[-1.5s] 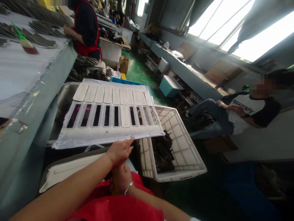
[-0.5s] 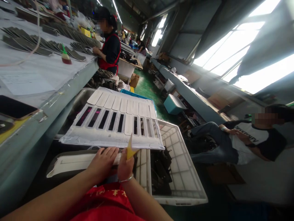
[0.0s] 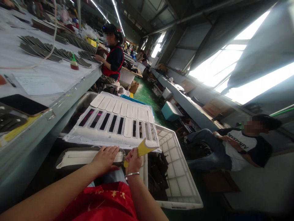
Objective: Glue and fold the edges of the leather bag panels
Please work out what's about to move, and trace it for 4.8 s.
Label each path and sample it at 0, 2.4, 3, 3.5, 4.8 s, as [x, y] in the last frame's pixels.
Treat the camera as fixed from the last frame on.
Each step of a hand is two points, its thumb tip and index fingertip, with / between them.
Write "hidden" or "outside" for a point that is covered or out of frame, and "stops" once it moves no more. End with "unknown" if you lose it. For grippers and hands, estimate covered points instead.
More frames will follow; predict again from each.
yellow plastic scraper: [139, 151] hidden [82, 182] [45, 197] [59, 183]
brown leather bag with white base insert: [90, 160] [97, 158] [97, 156] [96, 158] [101, 157]
left hand: [117, 165]/[119, 148] [56, 146]/[70, 146] [55, 143]/[75, 144] [45, 147]/[71, 146] [75, 142]/[75, 146]

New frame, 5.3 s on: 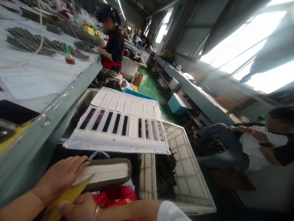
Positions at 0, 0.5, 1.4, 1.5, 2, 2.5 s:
yellow plastic scraper: outside [59, 220] [142, 151] [141, 150] [142, 148] [149, 152]
brown leather bag with white base insert: [94, 174] [102, 177] [95, 177] [94, 177] [97, 174] [88, 178]
left hand: [85, 167]/[87, 159] [81, 153]/[81, 152] unknown

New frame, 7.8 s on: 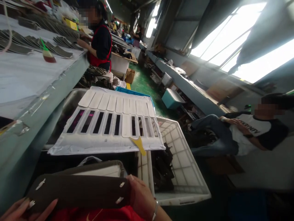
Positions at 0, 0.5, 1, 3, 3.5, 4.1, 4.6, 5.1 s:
brown leather bag with white base insert: [87, 171] [77, 168] [86, 162] hidden hidden hidden hidden hidden
dark leather base panel with metal studs: [79, 192] [76, 184] [87, 180] [79, 179] [79, 180] [83, 175] [75, 183] [75, 179]
right hand: [130, 175]/[122, 182] [122, 168]/[127, 171] [119, 165]/[123, 171] [120, 166]/[123, 170] [121, 167]/[125, 170] [121, 167]/[125, 169] [119, 166]/[124, 165] [57, 210]/[65, 166]

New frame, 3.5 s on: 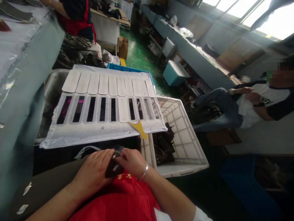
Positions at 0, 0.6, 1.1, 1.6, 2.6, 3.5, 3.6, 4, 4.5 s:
dark leather base panel with metal studs: [67, 182] [72, 175] [66, 182] [62, 181] [56, 184] [54, 190] [63, 184] [66, 182] [66, 183]
left hand: [114, 171]/[114, 153] [114, 168]/[115, 152] [100, 182]/[109, 161] outside [4, 200]/outside unknown
right hand: [117, 159]/[123, 162] [118, 158]/[123, 160] [116, 158]/[121, 156] [45, 216]/[47, 168] [50, 210]/[49, 168] [83, 204]/[92, 149] [102, 194]/[107, 147] [107, 186]/[106, 153] [112, 164]/[112, 154]

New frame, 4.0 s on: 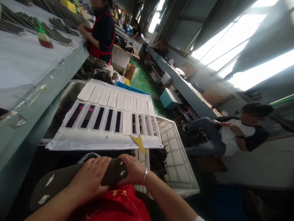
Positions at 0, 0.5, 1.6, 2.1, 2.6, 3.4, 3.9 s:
dark leather base panel with metal studs: [82, 180] [81, 182] [79, 185] [81, 184] [86, 182] [93, 175] [89, 172]
left hand: [107, 181]/[111, 161] [107, 183]/[111, 161] [78, 195]/[85, 162] [112, 199]/[114, 163] [122, 180]/[123, 159] [117, 179]/[119, 159] [116, 176]/[120, 159]
right hand: [117, 189]/[118, 159] [123, 168]/[121, 160] [109, 159]/[113, 140] [130, 144]/[122, 146] unknown

